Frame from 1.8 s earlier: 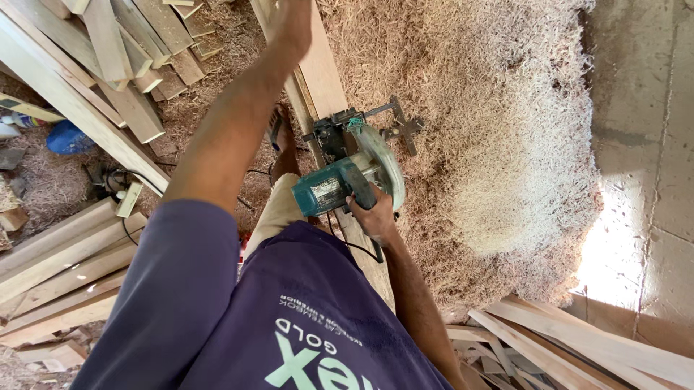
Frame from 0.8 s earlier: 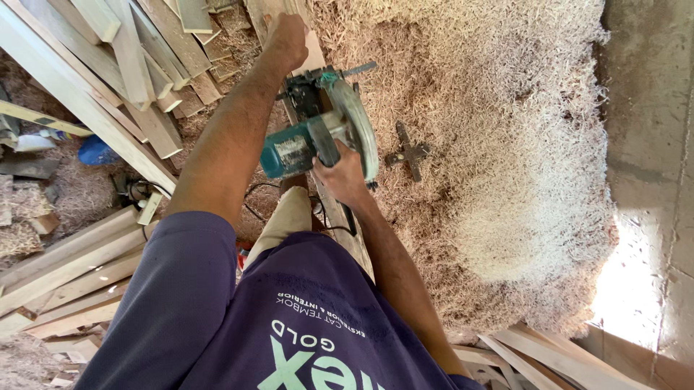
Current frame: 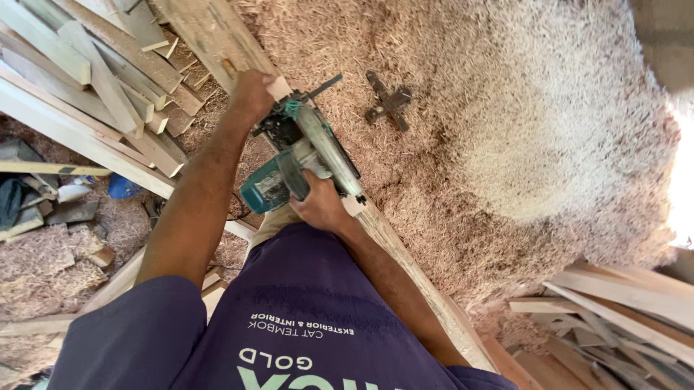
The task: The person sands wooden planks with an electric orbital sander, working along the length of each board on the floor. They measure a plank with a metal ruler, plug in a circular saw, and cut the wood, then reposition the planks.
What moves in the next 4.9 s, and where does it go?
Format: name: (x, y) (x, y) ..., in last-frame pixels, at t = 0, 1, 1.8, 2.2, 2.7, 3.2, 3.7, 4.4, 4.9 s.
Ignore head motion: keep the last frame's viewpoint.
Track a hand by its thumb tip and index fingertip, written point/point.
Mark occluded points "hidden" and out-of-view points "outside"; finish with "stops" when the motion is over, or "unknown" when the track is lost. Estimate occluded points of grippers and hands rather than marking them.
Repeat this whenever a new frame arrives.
teal circular saw: (298, 160) (277, 148) (263, 130) (257, 120) (249, 102) (252, 93) (224, 71) (223, 36) (255, 95)
short pale wooden plank: (282, 92) (333, 203) (327, 192) (325, 188) (318, 178) (319, 156) (327, 160) (326, 138) (326, 138)
left hand: (271, 87)/(280, 71) (303, 224)/(309, 230) (331, 233)/(330, 236) (334, 232)/(329, 233) (335, 229)/(327, 227) (347, 209)/(333, 206) (350, 183)/(330, 186) (340, 182)/(336, 180) (285, 286)/(288, 284)
right hand: (292, 197)/(297, 173) (262, 191)/(268, 172) (241, 174)/(242, 153) (233, 163)/(233, 143) (219, 136)/(221, 119) (214, 118)/(223, 124) (219, 81)/(227, 93) (251, 25)/outside (335, 133)/(340, 125)

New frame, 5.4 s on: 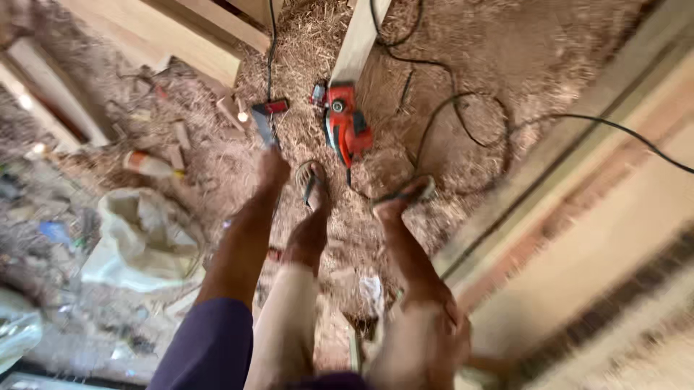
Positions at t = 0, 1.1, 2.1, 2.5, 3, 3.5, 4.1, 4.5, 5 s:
metal try square ruler with red handle: (267, 130) (294, 189) (567, 187) (545, 181) (537, 178) (522, 178) (483, 169) (436, 66) (442, 39)
left hand: (280, 158)/(277, 151) (253, 178)/(228, 158) (669, 176)/(657, 155) (656, 167)/(637, 143) (649, 167)/(614, 138) (641, 168)/(618, 162) (621, 158)/(608, 129) (581, 46)/(538, 52) outside
right hand: (434, 317)/(441, 316) (448, 293)/(445, 291) outside outside outside outside outside outside outside

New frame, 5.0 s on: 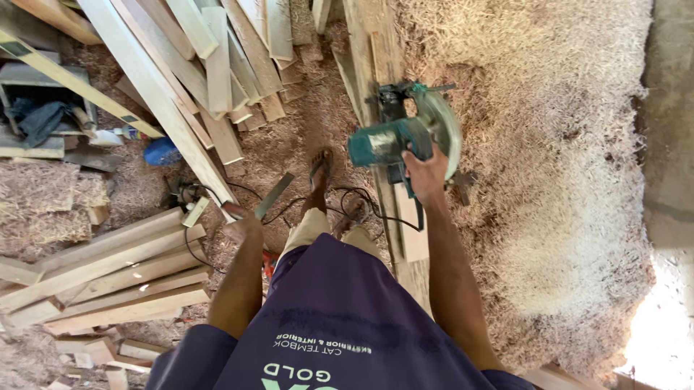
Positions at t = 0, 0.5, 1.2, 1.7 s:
teal circular saw: (408, 135) (441, 265) (419, 369) (422, 327)
short pale wooden plank: (410, 217) (410, 217) (398, 217) (512, 185)
metal try square ruler with red handle: (269, 200) (243, 184) stops
left hand: (253, 204)/(239, 214) (336, 183)/(329, 180) (414, 224)/(378, 206) (419, 215)/(387, 190)
right hand: (404, 153)/(409, 146) (439, 301)/(444, 293) (414, 386)/(418, 383) (415, 350)/(416, 344)

